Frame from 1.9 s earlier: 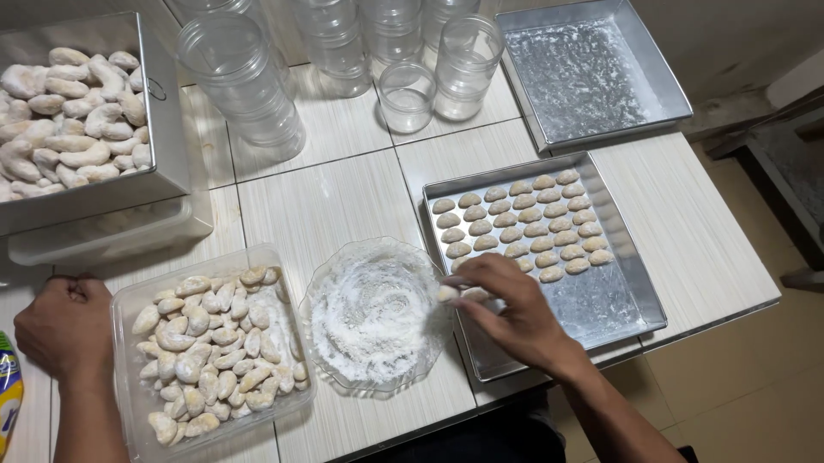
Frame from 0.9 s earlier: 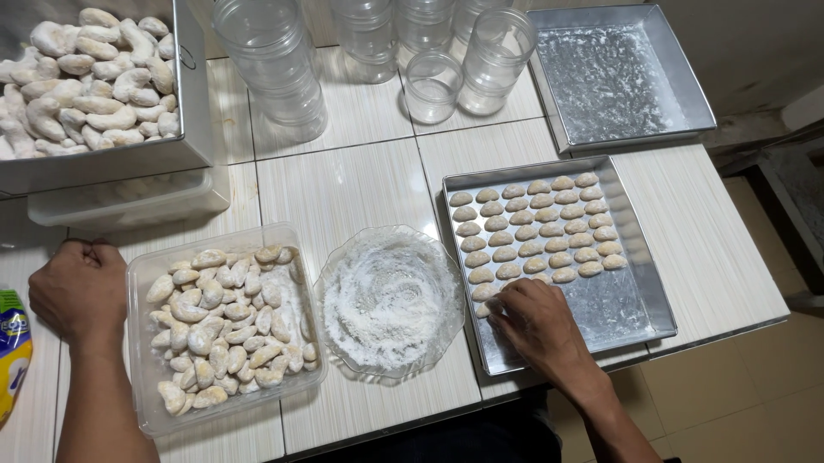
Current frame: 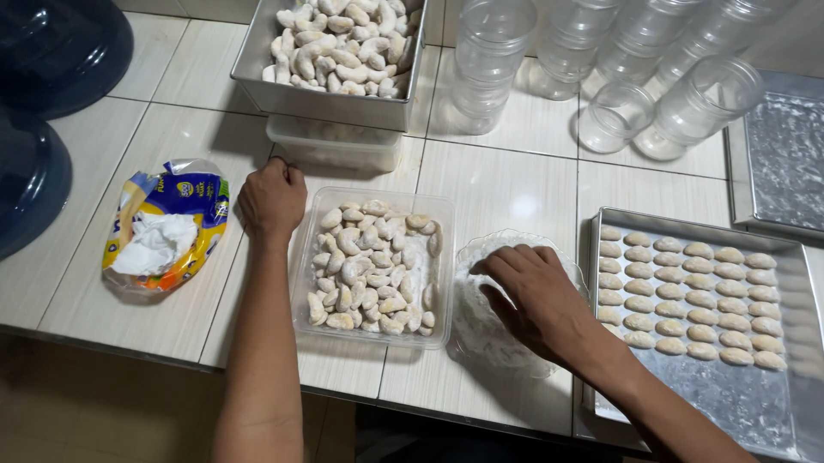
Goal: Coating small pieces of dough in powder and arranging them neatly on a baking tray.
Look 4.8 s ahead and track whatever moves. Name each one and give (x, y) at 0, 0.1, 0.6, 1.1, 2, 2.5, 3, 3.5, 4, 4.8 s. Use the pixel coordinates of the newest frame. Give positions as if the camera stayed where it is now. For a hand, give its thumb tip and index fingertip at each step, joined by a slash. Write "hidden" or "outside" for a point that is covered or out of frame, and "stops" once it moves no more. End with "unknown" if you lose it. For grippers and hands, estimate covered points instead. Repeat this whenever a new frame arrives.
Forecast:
right hand: (483, 288)/(481, 278) (451, 278)/(450, 265) (418, 267)/(417, 248) (419, 266)/(421, 240) (545, 300)/(534, 297) (531, 280)/(531, 284) (548, 328)/(545, 327) (548, 333)/(548, 330) (542, 330)/(541, 327) (546, 326)/(547, 326)

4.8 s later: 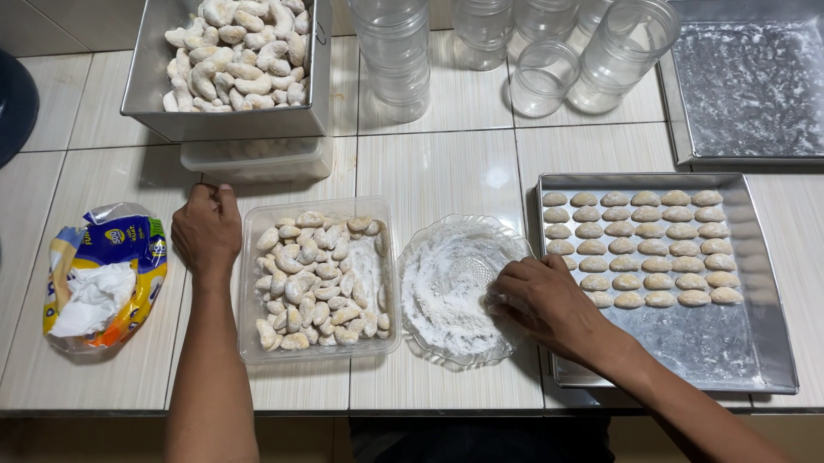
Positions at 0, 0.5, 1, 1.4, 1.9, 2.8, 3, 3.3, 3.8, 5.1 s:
small powdered dough piece: (496, 301) (489, 296) (489, 303) (489, 299) (488, 302) (534, 276) (547, 270) (567, 258) (603, 318) hidden
right hand: (498, 306)/(500, 306) (504, 310)/(502, 306) (498, 318)/(502, 312) (499, 305)/(498, 300) (496, 307)/(496, 304) (484, 297)/(473, 280) (488, 293)/(479, 276) (569, 273)/(566, 249) (605, 337)/(610, 310) (491, 303)/(501, 305)

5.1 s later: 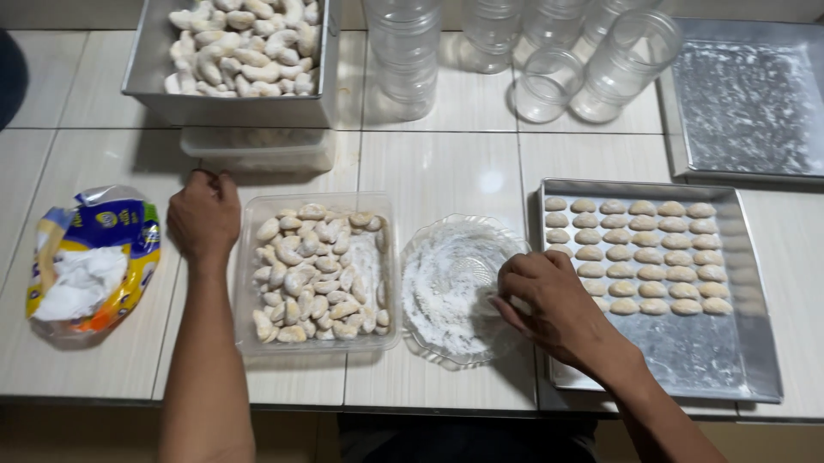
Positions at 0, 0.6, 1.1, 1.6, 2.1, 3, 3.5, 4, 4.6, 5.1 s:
small powdered dough piece: hidden hidden hidden (384, 263) (500, 290) (489, 283) (487, 308) hidden hidden (482, 298)
right hand: (495, 302)/(505, 304) (373, 286)/(372, 287) (360, 277)/(367, 284) (393, 271)/(394, 267) (516, 300)/(516, 301) (502, 294)/(498, 284) (494, 308)/(489, 307) (497, 313)/(492, 308) (503, 312)/(498, 310) (494, 307)/(494, 302)

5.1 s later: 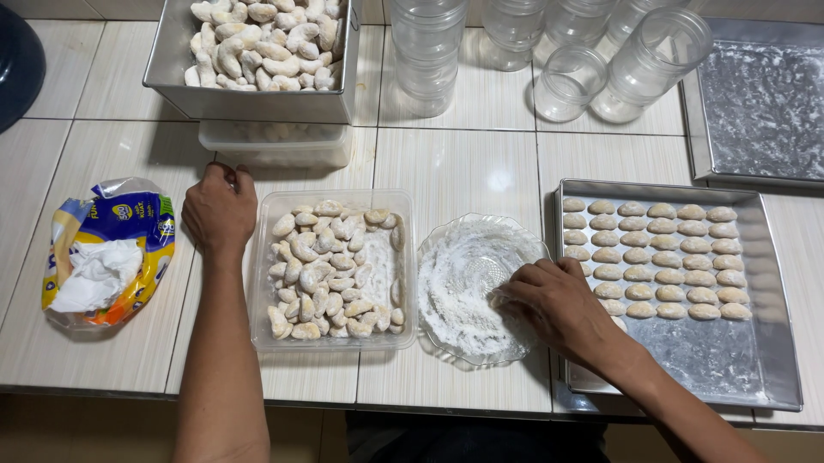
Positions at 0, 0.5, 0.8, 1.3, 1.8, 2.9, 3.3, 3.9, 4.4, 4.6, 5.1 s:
small powdered dough piece: (496, 298) (498, 295) (497, 294) (503, 303) (500, 305) (508, 296) (496, 296) (490, 288) (488, 284) (487, 284) (513, 282)
right hand: (507, 307)/(507, 303) (514, 304)/(506, 297) (517, 299)/(509, 296) (523, 311)/(517, 310) (517, 311)/(516, 308) (529, 300)/(523, 294) (509, 303)/(506, 299) (505, 295)/(498, 288) (502, 290)/(494, 279) stops

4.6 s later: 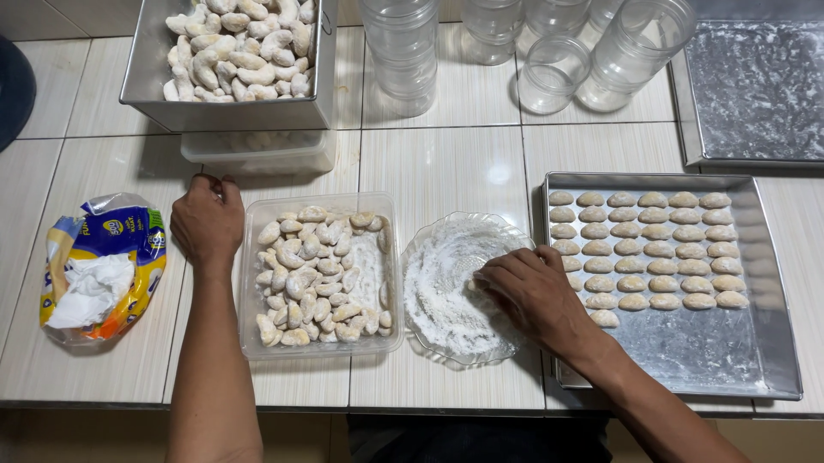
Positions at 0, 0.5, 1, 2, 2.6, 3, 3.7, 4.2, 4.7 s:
small powdered dough piece: (474, 283) (498, 280) (528, 277) (632, 319) stops
right hand: (486, 289)/(480, 278) (489, 287)/(482, 278) (530, 290)/(527, 269) (635, 326)/(639, 318) (639, 331)/(640, 304) (487, 302)/(496, 297) (369, 290)/(368, 286) (361, 284)/(357, 271) (361, 290)/(361, 281)

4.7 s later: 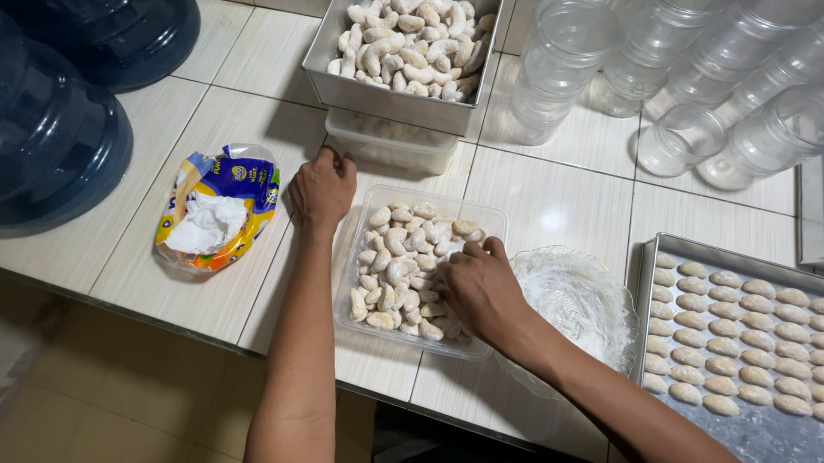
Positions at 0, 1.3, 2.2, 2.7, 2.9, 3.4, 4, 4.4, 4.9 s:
right hand: (449, 294)/(450, 285) (586, 344)/(588, 346) (582, 350)/(568, 345) (585, 348)/(572, 342) (583, 349)/(572, 343) (584, 332)/(585, 333) (584, 343)/(582, 337) (582, 345)/(582, 341) (586, 351)/(589, 350)

